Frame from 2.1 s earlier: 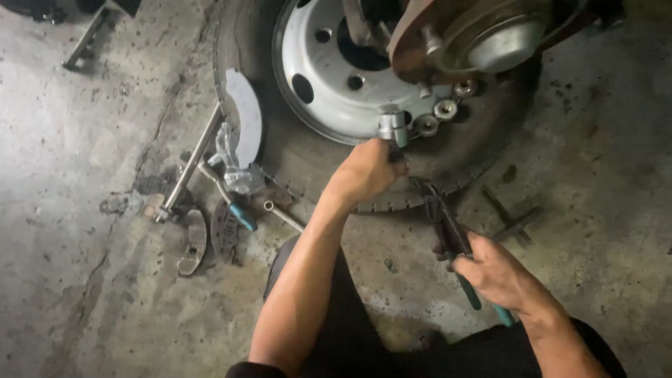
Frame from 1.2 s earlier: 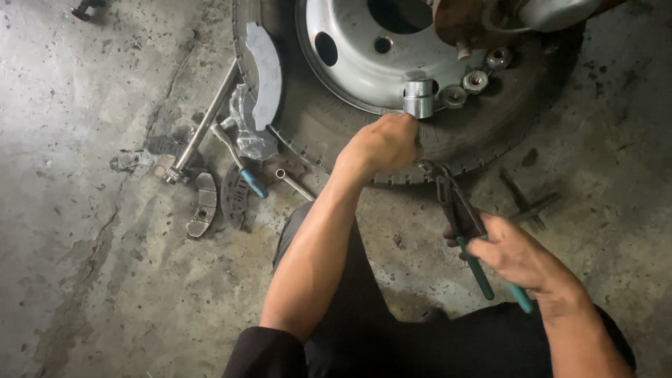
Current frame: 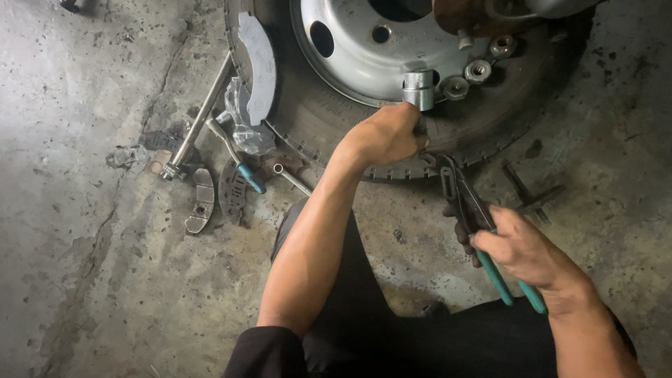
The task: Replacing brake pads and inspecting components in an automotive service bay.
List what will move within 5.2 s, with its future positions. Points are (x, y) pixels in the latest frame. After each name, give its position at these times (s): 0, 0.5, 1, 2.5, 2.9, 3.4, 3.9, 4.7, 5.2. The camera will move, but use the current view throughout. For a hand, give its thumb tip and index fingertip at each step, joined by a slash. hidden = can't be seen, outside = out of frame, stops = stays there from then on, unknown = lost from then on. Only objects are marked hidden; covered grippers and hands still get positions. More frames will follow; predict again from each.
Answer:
teal-handled groove-joint pliers: (479, 223) (499, 214) (504, 212) (530, 208) (520, 207) (515, 206) (467, 198) (511, 201) (530, 192)
small dark metal brake clip: (423, 151) (454, 137) (457, 133) (495, 118) (500, 124) (531, 130) (510, 120) (479, 105) (434, 124)
left hand: (421, 141)/(413, 123) (452, 129)/(432, 143) (459, 122)/(436, 144) (495, 120)/(485, 131) (505, 129)/(486, 114) (521, 142)/(510, 144) (473, 111)/(469, 111) (475, 111)/(464, 133) (431, 133)/(423, 138)
right hand: (472, 240)/(464, 242) (493, 236)/(483, 233) (498, 233)/(486, 227) (521, 241)/(503, 223) (505, 240)/(491, 229) (477, 230)/(467, 225) (452, 222)/(447, 202) (498, 225)/(473, 209) (517, 183)/(504, 179)

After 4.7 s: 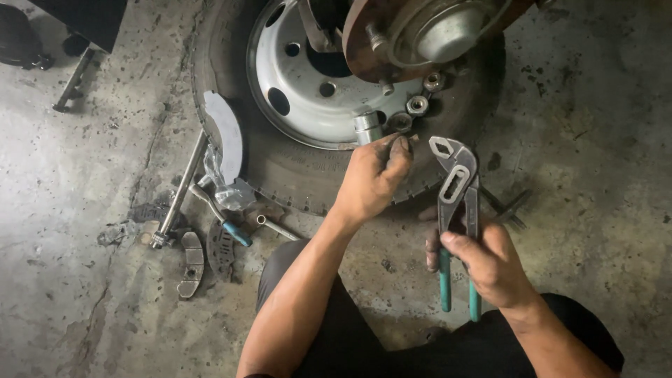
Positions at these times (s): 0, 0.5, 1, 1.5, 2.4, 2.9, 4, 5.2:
teal-handled groove-joint pliers: (459, 215) (483, 203) (463, 211) (436, 222) (576, 201) (596, 217) (412, 213) (413, 202)
small dark metal brake clip: (408, 138) (385, 158) (371, 170) (376, 166) hidden hidden (376, 175) (380, 177)
left hand: (406, 143)/(403, 162) (393, 164)/(388, 169) (372, 166)/(373, 152) (378, 171)/(385, 156) (419, 220)/(419, 209) (416, 239)/(416, 234) (376, 182)/(379, 163) (381, 183)/(381, 165)
right hand: (451, 239)/(430, 228) (469, 197)/(460, 195) (443, 200)/(449, 199) (418, 219)/(434, 203) (555, 203)/(566, 193) (582, 215)/(591, 203) (404, 214)/(414, 200) (402, 203)/(409, 200)

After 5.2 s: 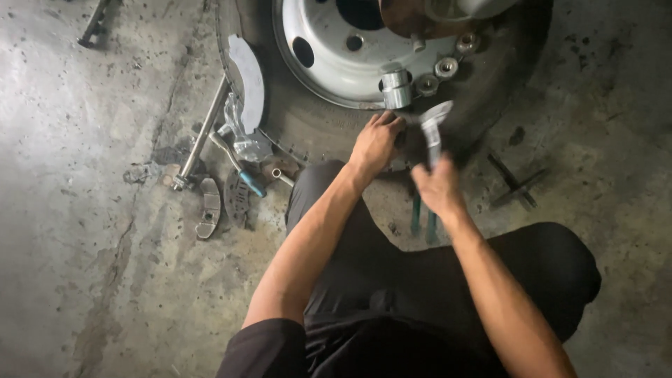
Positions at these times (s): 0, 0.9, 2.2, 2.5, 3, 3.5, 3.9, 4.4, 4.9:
teal-handled groove-joint pliers: (430, 168) (442, 160) (441, 160) (433, 158) (449, 185) (435, 209) stops
new gray curved brake pad: (250, 83) (250, 83) (250, 83) (250, 83) (250, 83) (250, 83) (249, 72) (361, 174) (451, 198)
small dark metal brake clip: (400, 139) (399, 139) (398, 139) (397, 138) (420, 150) (450, 167) (510, 185) (442, 155) (532, 138)
left hand: (400, 145)/(403, 126) (393, 145)/(402, 128) (388, 139)/(401, 123) (391, 141)/(401, 123) (396, 137)/(399, 119) (435, 167)/(434, 157) (277, 99)/(245, 95) (364, 154)/(368, 157) (455, 220)/(448, 207)
right hand: (419, 167)/(426, 165) (425, 163)/(423, 162) (425, 163)/(422, 166) (421, 162)/(428, 165) (440, 187)/(456, 185) (460, 172)/(467, 165) (502, 176)/(509, 178) (445, 149)/(431, 150) (539, 137)/(521, 126)

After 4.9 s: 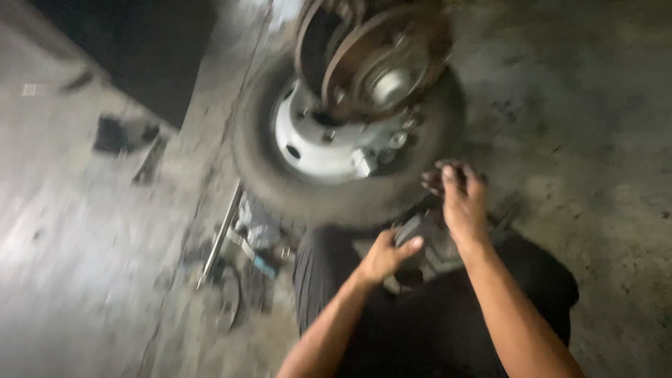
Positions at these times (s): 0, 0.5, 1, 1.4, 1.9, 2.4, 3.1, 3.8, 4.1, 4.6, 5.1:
new gray curved brake pad: (418, 233) (430, 145) (372, 173) (371, 178) (487, 201) (427, 228) (403, 216) (376, 236) (373, 236) (372, 246) (365, 252)
small dark metal brake clip: (445, 170) (483, 180) (460, 194) (454, 245) (638, 145) (635, 140) (441, 240) (418, 262) (420, 261) (417, 277) (405, 288)
left hand: (422, 247)/(420, 243) (402, 156)/(420, 155) (345, 143)/(379, 143) (336, 163)/(369, 151) (409, 179)/(413, 205) (413, 204)/(445, 183) (363, 219)/(436, 211) (340, 237)/(417, 219) (342, 241)/(415, 219) (359, 267)/(409, 225) (343, 270)/(406, 233)
right hand: (447, 168)/(437, 165) (475, 176)/(469, 182) (452, 201)/(450, 186) (451, 257)/(458, 236) (637, 163)/(613, 138) (623, 177)/(599, 168) (451, 257)/(436, 231) (432, 283)/(411, 262) (434, 283)/(414, 266) (442, 280)/(407, 283) (428, 295)/(391, 280)

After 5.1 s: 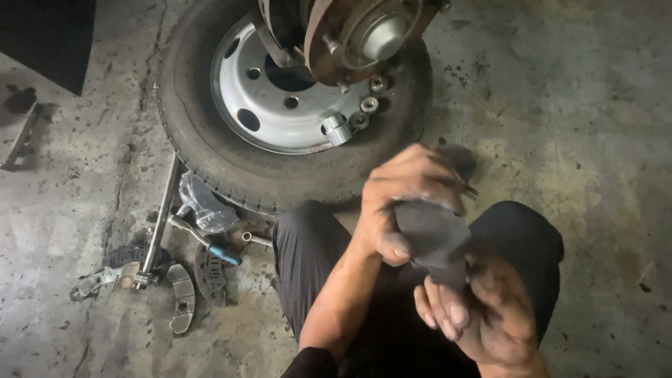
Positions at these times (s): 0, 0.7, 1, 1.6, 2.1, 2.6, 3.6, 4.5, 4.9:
teal-handled groove-joint pliers: (405, 212) (405, 212) (405, 212) (405, 212) (405, 212) (399, 209) (414, 199) (406, 173) (400, 177)
new gray curved brake pad: (434, 235) (397, 180) (288, 148) (285, 157) stops
small dark metal brake clip: (462, 268) (521, 205) (447, 184) (390, 185) (370, 144) (354, 161) (363, 161) stops
left hand: (406, 260)/(452, 204) (404, 199)/(386, 152) (323, 167)/(301, 141) (390, 182)/(378, 166) (380, 152)/(374, 139) (363, 165)/(350, 147) (361, 162)/(362, 150) stops
right hand: (491, 273)/(443, 260) (530, 224)/(509, 226) (452, 189)/(443, 189) (396, 191)/(393, 182) (396, 188)/(394, 165) (397, 222)/(405, 209) (409, 211)/(406, 209) (397, 198)/(403, 189) (389, 204)/(398, 199)

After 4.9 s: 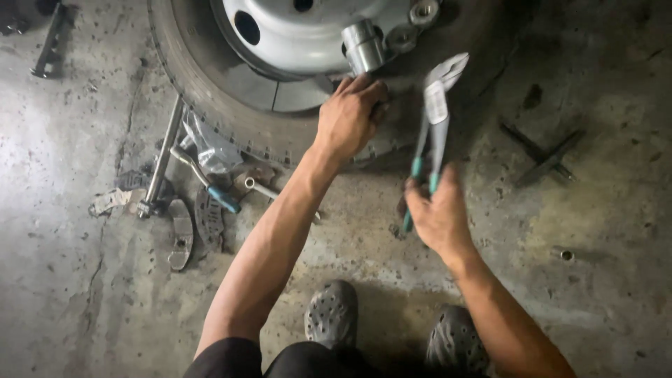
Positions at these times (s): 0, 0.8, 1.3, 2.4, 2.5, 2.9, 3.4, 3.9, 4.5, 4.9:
teal-handled groove-joint pliers: (430, 145) (437, 144) (415, 149) (442, 135) (413, 147) (438, 135) (415, 239) stops
new gray curved brake pad: (276, 93) (276, 93) (276, 93) (276, 93) (276, 93) (276, 93) (276, 93) (276, 93) (275, 185) (341, 202)
small dark metal brake clip: (379, 109) (377, 114) (379, 114) (380, 113) (381, 116) (378, 117) (415, 203) (463, 169) (399, 174) (395, 176)
left hand: (385, 111)/(383, 100) (381, 112)/(383, 98) (383, 109)/(383, 95) (386, 113)/(386, 101) (385, 112)/(388, 99) (383, 110)/(385, 91) (413, 217)/(413, 212) (356, 139)/(316, 89) (201, 166)/(262, 137) (295, 177)/(336, 170)
right hand: (411, 181)/(425, 176) (418, 179)/(423, 179) (409, 183)/(416, 184) (416, 178)/(413, 184) (407, 183)/(413, 189) (416, 170)/(414, 174) (432, 211)/(452, 174) (455, 180)/(453, 159) (388, 187)/(389, 182) (386, 189)/(384, 175)

